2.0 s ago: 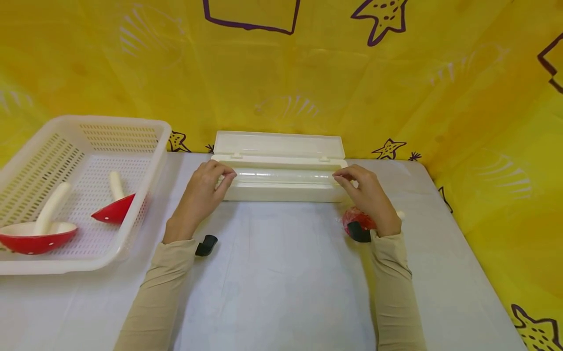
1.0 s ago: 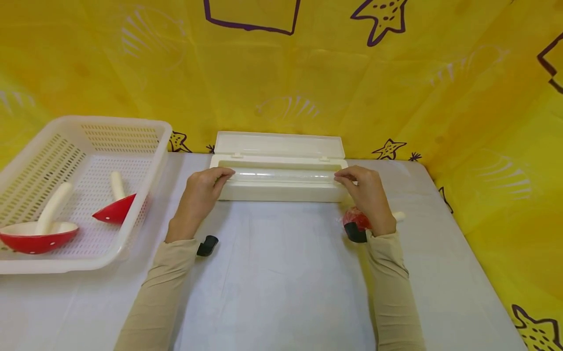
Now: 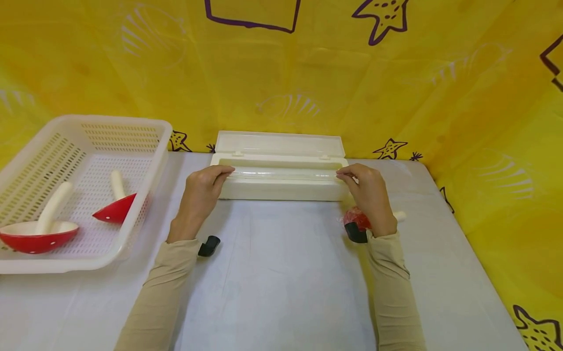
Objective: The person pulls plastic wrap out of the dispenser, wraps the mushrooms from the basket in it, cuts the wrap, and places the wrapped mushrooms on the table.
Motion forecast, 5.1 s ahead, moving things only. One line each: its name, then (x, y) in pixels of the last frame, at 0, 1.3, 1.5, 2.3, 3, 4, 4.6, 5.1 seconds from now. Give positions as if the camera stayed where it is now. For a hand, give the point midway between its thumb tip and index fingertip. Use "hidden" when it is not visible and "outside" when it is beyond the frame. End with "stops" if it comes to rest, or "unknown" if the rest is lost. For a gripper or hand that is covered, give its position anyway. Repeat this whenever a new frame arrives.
left hand: (227, 172) (226, 169) (225, 169) (223, 164) (217, 161) (213, 159) (210, 159) (207, 162)
right hand: (337, 175) (341, 174) (341, 174) (346, 169) (357, 164) (369, 163) (376, 163) (384, 164)

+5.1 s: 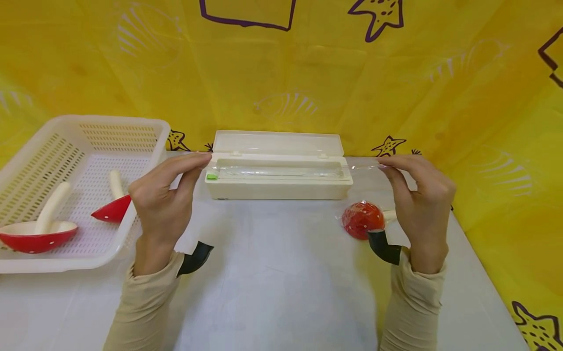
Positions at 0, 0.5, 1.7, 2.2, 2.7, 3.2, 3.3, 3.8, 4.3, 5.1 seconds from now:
clear plastic wrap: (289, 169) (292, 177) (288, 223) (286, 230) (282, 234) (281, 235) (281, 237) (279, 240) stops
left hand: (203, 160) (198, 171) (200, 268) (209, 280) (212, 288) (216, 296) (216, 297) (217, 302) (202, 258) (137, 214)
right hand: (380, 161) (393, 168) (374, 255) (360, 272) (349, 281) (344, 281) (343, 282) (338, 285) stops

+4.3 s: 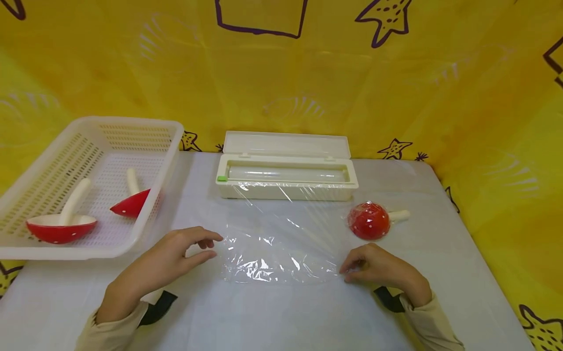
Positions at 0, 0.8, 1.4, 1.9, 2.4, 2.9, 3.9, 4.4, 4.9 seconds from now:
red-capped toy mushroom with white stem: (135, 199) (135, 199) (135, 199) (133, 200) (130, 205) (126, 209) (124, 185) (150, 184) (207, 201)
left hand: (213, 251) (154, 208) (132, 203) (130, 204) (132, 209) (133, 215) (109, 195) (134, 198) (189, 215)

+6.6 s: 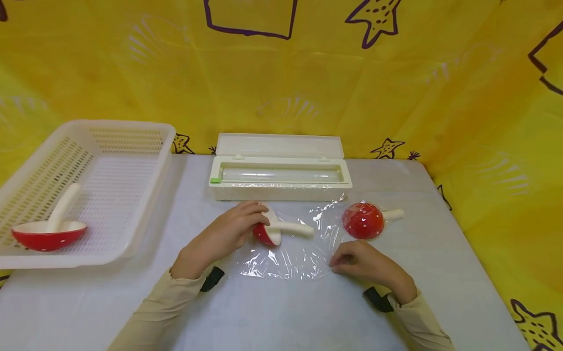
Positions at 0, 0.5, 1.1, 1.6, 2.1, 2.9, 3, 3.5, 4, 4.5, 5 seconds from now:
left hand: (257, 226) (262, 230) (260, 227) (263, 224) (255, 236) (265, 225) (264, 224) (260, 221) (253, 224) (226, 266) (218, 269)

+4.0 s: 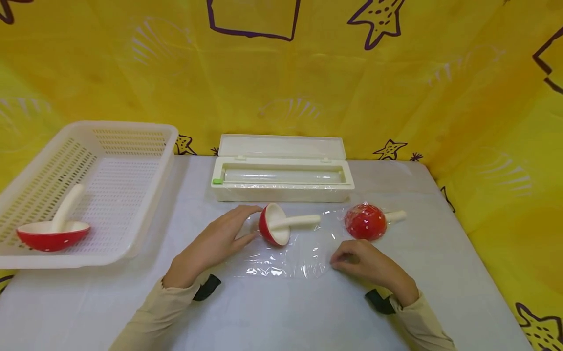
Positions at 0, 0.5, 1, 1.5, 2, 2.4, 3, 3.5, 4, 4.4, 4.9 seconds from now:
clear plastic wrap: (289, 242) (286, 242) (285, 240) (284, 233) (284, 223) (286, 214) (286, 207) (286, 199) (285, 197) (285, 202) (286, 203)
red-capped toy mushroom with white stem: (281, 224) (281, 224) (281, 224) (280, 224) (279, 222) (277, 213) (276, 209) (278, 205) (279, 207) (280, 210) (282, 215)
left hand: (255, 225) (228, 267) (220, 270) (216, 254) (221, 241) (220, 225) (224, 199) (229, 186) (240, 188) (255, 196) (273, 216)
right hand: (331, 270) (331, 273) (332, 276) (332, 270) (336, 255) (339, 240) (337, 209) (332, 186) (322, 182) (303, 202) (299, 212)

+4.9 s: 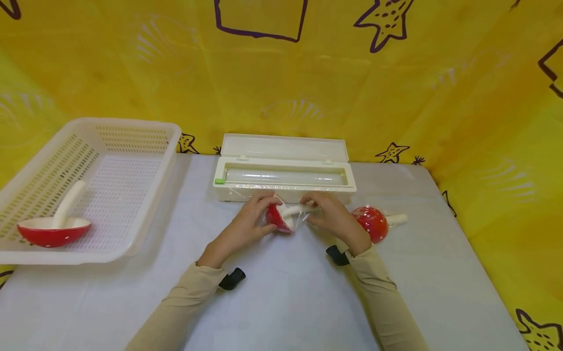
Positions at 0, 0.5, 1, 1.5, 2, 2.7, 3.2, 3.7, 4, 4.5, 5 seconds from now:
clear plastic wrap: (289, 204) (290, 204) (292, 198) (292, 199) (293, 200) (295, 200) (298, 195) stops
red-capped toy mushroom with white stem: (283, 215) (286, 216) (286, 201) (282, 205) (283, 207) (284, 203) (286, 195) (285, 197) (286, 193) (287, 190) (287, 187)
left hand: (274, 217) (271, 213) (264, 192) (273, 204) (274, 205) (277, 204) (281, 196) (280, 198) (279, 194) (281, 192) (281, 188)
right hand: (301, 213) (302, 213) (305, 208) (301, 211) (301, 216) (306, 210) (309, 200) (308, 209) (310, 202) (313, 200) (314, 196)

